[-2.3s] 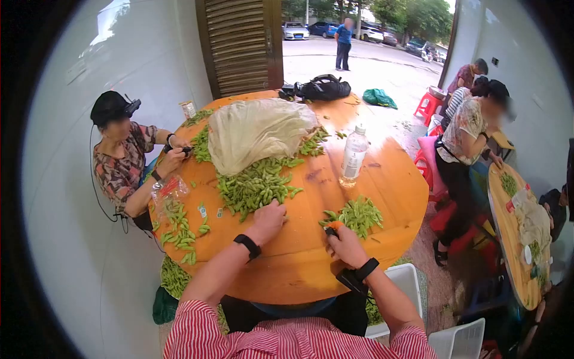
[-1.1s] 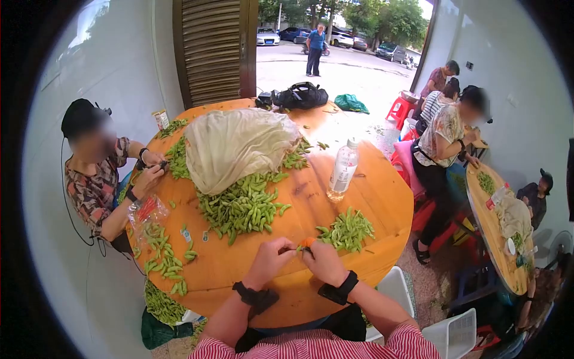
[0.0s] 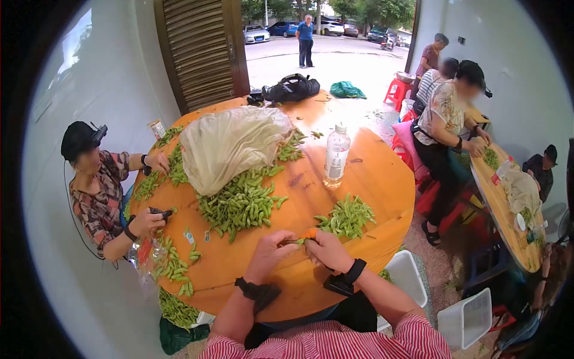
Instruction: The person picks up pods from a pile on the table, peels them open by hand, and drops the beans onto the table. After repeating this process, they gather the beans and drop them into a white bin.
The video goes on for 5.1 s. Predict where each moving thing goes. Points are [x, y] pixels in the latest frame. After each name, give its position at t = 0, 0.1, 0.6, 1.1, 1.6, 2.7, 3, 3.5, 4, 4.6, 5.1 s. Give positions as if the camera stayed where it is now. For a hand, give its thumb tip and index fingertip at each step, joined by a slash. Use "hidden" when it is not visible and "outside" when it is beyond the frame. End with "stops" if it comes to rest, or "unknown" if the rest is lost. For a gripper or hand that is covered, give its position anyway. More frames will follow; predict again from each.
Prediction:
small black cutting tool: [309, 240] [310, 239] [310, 238] [314, 239] [314, 235] [335, 221] [312, 237] [308, 237] [306, 236] [308, 236] [301, 243]
left hand: [296, 245]/[295, 242] [296, 246]/[294, 240] [295, 242]/[292, 238] [294, 234]/[300, 241] [297, 237]/[299, 238] [287, 231]/[293, 237] [294, 237]/[299, 243] [295, 241]/[299, 238] [297, 249]/[304, 242] [299, 247]/[299, 241] [294, 251]/[300, 243]
right hand: [306, 242]/[304, 244] [305, 242]/[304, 244] [305, 238]/[303, 240] [309, 239]/[309, 240] [304, 236]/[305, 239] [333, 223]/[333, 219] [303, 239]/[305, 236] [300, 238]/[307, 237] [302, 242]/[305, 238] [303, 240]/[306, 235] [299, 245]/[300, 239]

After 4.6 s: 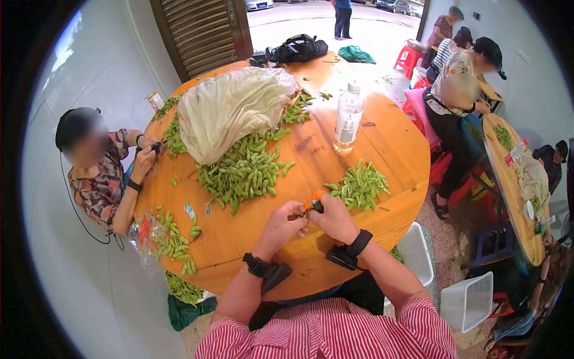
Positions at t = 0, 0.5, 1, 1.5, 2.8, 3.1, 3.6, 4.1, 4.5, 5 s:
small black cutting tool: [317, 206] [309, 215] [322, 209] [338, 196] [324, 212] [323, 213] [319, 225] stops
green soybean pod: hidden hidden hidden hidden hidden [295, 201] [303, 220] [306, 222] [309, 227] [309, 229]
left hand: [306, 219]/[307, 212] [301, 224]/[308, 214] [304, 216]/[303, 212] [290, 216]/[292, 213] [287, 174]/[283, 171] [293, 203]/[294, 207] [298, 224]/[300, 224] [302, 230]/[299, 228] [305, 233]/[304, 229] [305, 234]/[305, 239]
right hand: [312, 211]/[314, 205] [307, 218]/[308, 211] [315, 211]/[320, 208] [335, 197]/[336, 192] [319, 214]/[315, 212] [317, 217]/[312, 212] [310, 228]/[306, 226] [314, 229]/[311, 229] [316, 225]/[317, 222] [315, 232]/[317, 231]

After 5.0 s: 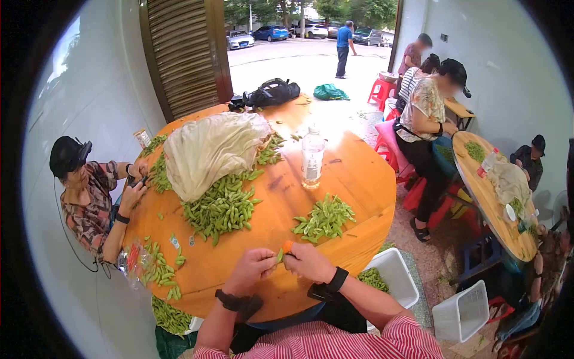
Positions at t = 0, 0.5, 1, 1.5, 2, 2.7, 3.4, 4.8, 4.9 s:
small black cutting tool: [289, 256] [290, 253] [289, 252] [287, 258] [286, 265] [299, 240] [284, 246] [290, 254] [290, 255]
green soybean pod: [280, 256] [279, 253] [279, 251] [274, 250] [266, 254] [255, 249] [268, 259] [273, 259] [273, 260]
left hand: [276, 260]/[276, 264] [280, 262]/[273, 255] [276, 260]/[274, 254] [268, 251]/[269, 256] [260, 246]/[267, 253] [251, 244]/[256, 247] [266, 250]/[272, 257] [272, 251]/[274, 253] [272, 251]/[275, 253]
right hand: [285, 257]/[287, 257] [285, 256]/[284, 260] [283, 254]/[282, 258] [277, 253]/[276, 256] [276, 254]/[273, 257] [295, 240]/[301, 241] [274, 249]/[273, 248] [277, 249]/[278, 252] [277, 249]/[279, 251]

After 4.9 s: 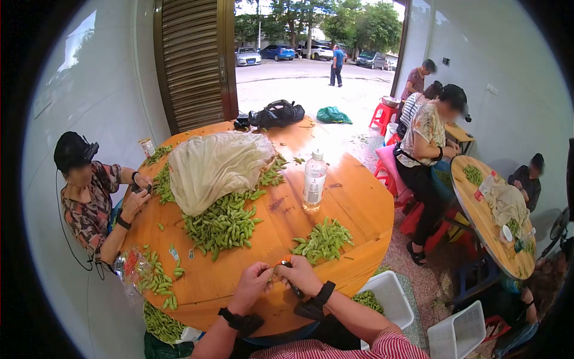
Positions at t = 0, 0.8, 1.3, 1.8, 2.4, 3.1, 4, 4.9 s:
small black cutting tool: [289, 274] [285, 271] [284, 272] [281, 266] [289, 268] [279, 270] [310, 250] [315, 250]
left hand: [272, 269]/[274, 271] [266, 268]/[269, 267] [263, 267]/[270, 268] [263, 266]/[270, 268] [256, 269]/[264, 267] [263, 273]/[268, 269] [259, 275]/[264, 271] [296, 264]/[291, 260]
right hand: [277, 267]/[278, 270] [272, 265]/[276, 269] [270, 265]/[273, 270] [270, 266]/[273, 268] [275, 261]/[276, 265] [272, 270]/[275, 271] [303, 249]/[303, 248] [307, 249]/[309, 249]

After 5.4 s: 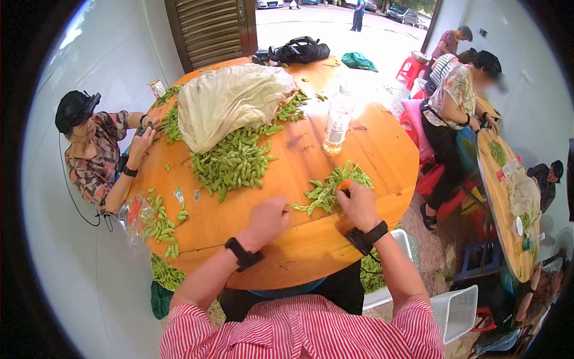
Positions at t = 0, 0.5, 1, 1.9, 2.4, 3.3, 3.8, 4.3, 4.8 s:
small black cutting tool: [345, 193] [333, 195] [320, 197] [296, 222] [298, 225] [300, 229] [302, 232] [302, 244] [295, 227]
green soybean pod: hidden hidden hidden [262, 202] [267, 209] [287, 226] [289, 233] [287, 231] [280, 226]
left hand: [287, 214]/[284, 212] [267, 192]/[271, 185] [255, 196]/[258, 188] [261, 203]/[257, 199] [268, 210]/[266, 204] [284, 231]/[282, 227] [283, 233]/[282, 232] [282, 230]/[279, 226] [275, 217]/[280, 226]
right hand: [338, 192]/[341, 191] [302, 208]/[313, 201] [325, 201]/[329, 196] [292, 223]/[291, 218] [292, 224]/[289, 216] [293, 230]/[296, 225] [293, 236]/[293, 232] [289, 231]/[286, 233] [286, 227]/[285, 227]

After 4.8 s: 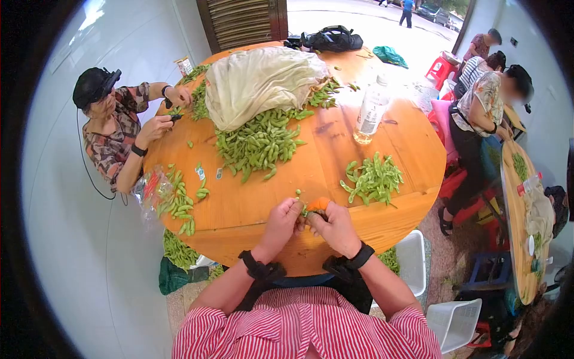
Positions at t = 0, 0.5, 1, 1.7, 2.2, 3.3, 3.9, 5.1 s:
small black cutting tool: [319, 215] [321, 210] [322, 207] [346, 184] [322, 205] [319, 192] [316, 197] [322, 191]
green soybean pod: hidden hidden hidden hidden [273, 171] [305, 189] [306, 187] [310, 187]
left hand: [300, 202]/[305, 212] [298, 200]/[303, 210] [298, 200]/[302, 209] [301, 205]/[299, 203] [272, 179]/[266, 173] [299, 190]/[297, 186] [304, 185]/[305, 183] [305, 189]/[307, 189]
right hand: [310, 214]/[309, 214] [309, 211]/[313, 206] [314, 207]/[317, 205] [345, 188]/[346, 181] [313, 187]/[308, 184] [311, 193]/[306, 191] [309, 198]/[308, 196] [316, 191]/[315, 185]

